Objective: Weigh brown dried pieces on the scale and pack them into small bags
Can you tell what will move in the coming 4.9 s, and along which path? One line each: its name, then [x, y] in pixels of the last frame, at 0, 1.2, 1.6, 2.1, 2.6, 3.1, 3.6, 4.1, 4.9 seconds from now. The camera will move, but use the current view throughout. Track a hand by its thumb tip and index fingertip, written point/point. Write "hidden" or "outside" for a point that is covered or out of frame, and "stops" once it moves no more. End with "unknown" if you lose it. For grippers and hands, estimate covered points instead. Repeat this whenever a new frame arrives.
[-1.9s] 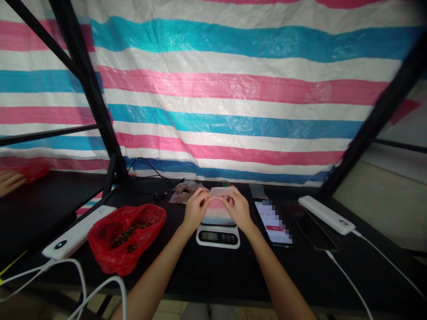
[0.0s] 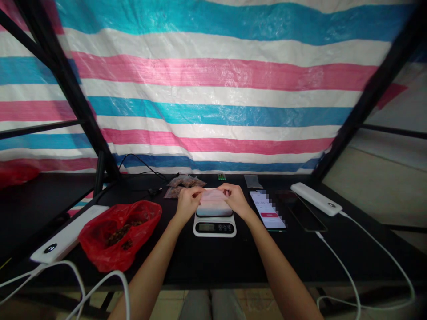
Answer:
empty clear zip bag: [212, 196] [214, 192] [214, 196] [211, 188] [213, 178] [220, 180] [251, 180] stops
left hand: [201, 194]/[207, 193] [210, 192]/[208, 198] [205, 195]/[205, 198] [205, 189]/[204, 197] [206, 187]/[204, 195] [192, 183]/[192, 189] [185, 194]/[187, 188] [185, 190]/[181, 190] [173, 178]/[178, 180]
right hand: [222, 194]/[216, 194] [215, 193]/[215, 191] [223, 196]/[216, 193] [218, 189]/[218, 185] [222, 185]/[228, 184] [229, 182]/[232, 182] [258, 179]/[258, 180] [255, 168]/[256, 166] [211, 184]/[209, 184]

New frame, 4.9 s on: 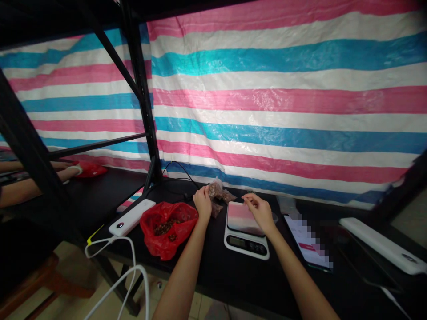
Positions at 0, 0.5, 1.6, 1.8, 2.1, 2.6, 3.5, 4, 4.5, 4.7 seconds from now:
small clear zip bag for dried pieces: [215, 188] [235, 197] [237, 208] [239, 210] [242, 212] [240, 206] [235, 206] [238, 199] [207, 221] [190, 210]
left hand: [208, 187]/[212, 190] [220, 190]/[225, 201] [238, 201]/[237, 205] [239, 203]/[239, 206] [241, 204]/[243, 207] [239, 206]/[239, 211] [237, 204]/[236, 198] [235, 202]/[233, 192] [196, 233]/[200, 216] [173, 221]/[181, 207]

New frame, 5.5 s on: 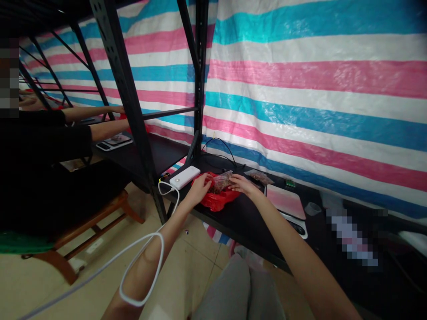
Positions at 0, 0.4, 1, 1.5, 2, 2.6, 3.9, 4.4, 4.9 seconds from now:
small clear zip bag for dried pieces: [222, 181] [221, 181] [223, 181] [221, 183] [220, 183] [216, 181] [218, 181] [214, 178] [215, 179]
left hand: [211, 182]/[214, 179] [223, 204]/[222, 200] [234, 205]/[243, 203] [205, 181]/[210, 177] [209, 166]/[208, 169] [206, 166]/[204, 168] [210, 184]/[208, 182] [213, 185]/[209, 184] [215, 185]/[212, 185]
right hand: [228, 178]/[228, 177] [226, 179]/[224, 175] [226, 175]/[219, 175] [226, 176]/[218, 176] [225, 175]/[217, 174] [221, 174]/[214, 171] [228, 172]/[227, 174] [223, 170]/[221, 171] [220, 173]/[218, 166]

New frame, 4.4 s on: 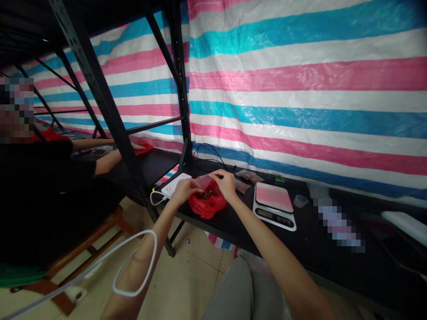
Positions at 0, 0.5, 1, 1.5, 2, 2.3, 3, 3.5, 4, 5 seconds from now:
small clear zip bag for dried pieces: [203, 183] [204, 183] [204, 185] [205, 184] [205, 176] [206, 174] [204, 173] [202, 171] [232, 165] [280, 170]
left hand: [202, 190]/[199, 189] [205, 190]/[202, 190] [205, 189]/[203, 186] [203, 183]/[203, 186] [202, 180]/[202, 179] [200, 183]/[200, 184] [199, 182]/[199, 183] [198, 182]/[197, 183] [226, 175]/[226, 177] [270, 175]/[271, 178]
right hand: [210, 174]/[209, 175] [206, 177]/[205, 171] [204, 175]/[199, 172] [205, 171]/[203, 172] [209, 183]/[208, 183] [210, 180]/[208, 180] [212, 180]/[210, 182] [211, 179]/[210, 181] [240, 175]/[239, 176] [283, 180]/[281, 181]

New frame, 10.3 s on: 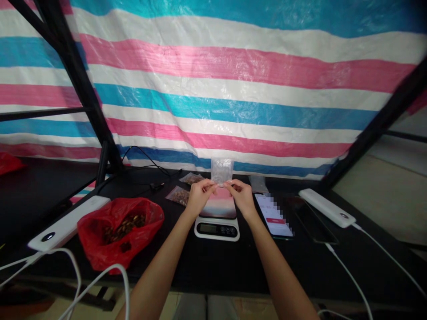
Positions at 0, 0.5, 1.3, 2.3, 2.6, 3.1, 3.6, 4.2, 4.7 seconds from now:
small clear zip bag for dried pieces: [222, 171] [222, 171] [222, 171] [220, 172] [231, 170] [259, 182] stops
small clear bag of brown pieces: [178, 196] [178, 196] [178, 196] [178, 196] [178, 196] [178, 196] [187, 198] [188, 190] [212, 189]
left hand: [218, 184]/[216, 188] [219, 183]/[219, 187] [219, 186]/[220, 189] [216, 181]/[216, 194] [211, 181]/[216, 187] [193, 187]/[186, 182] [184, 184]/[181, 177] [183, 182]/[182, 180] [218, 185]/[214, 175]
right hand: [224, 184]/[224, 185] [224, 183]/[223, 184] [222, 186]/[221, 187] [227, 183]/[223, 186] [237, 180]/[234, 182] [267, 185]/[272, 184] [237, 178]/[237, 183] [234, 176]/[231, 180] [215, 193]/[216, 175]

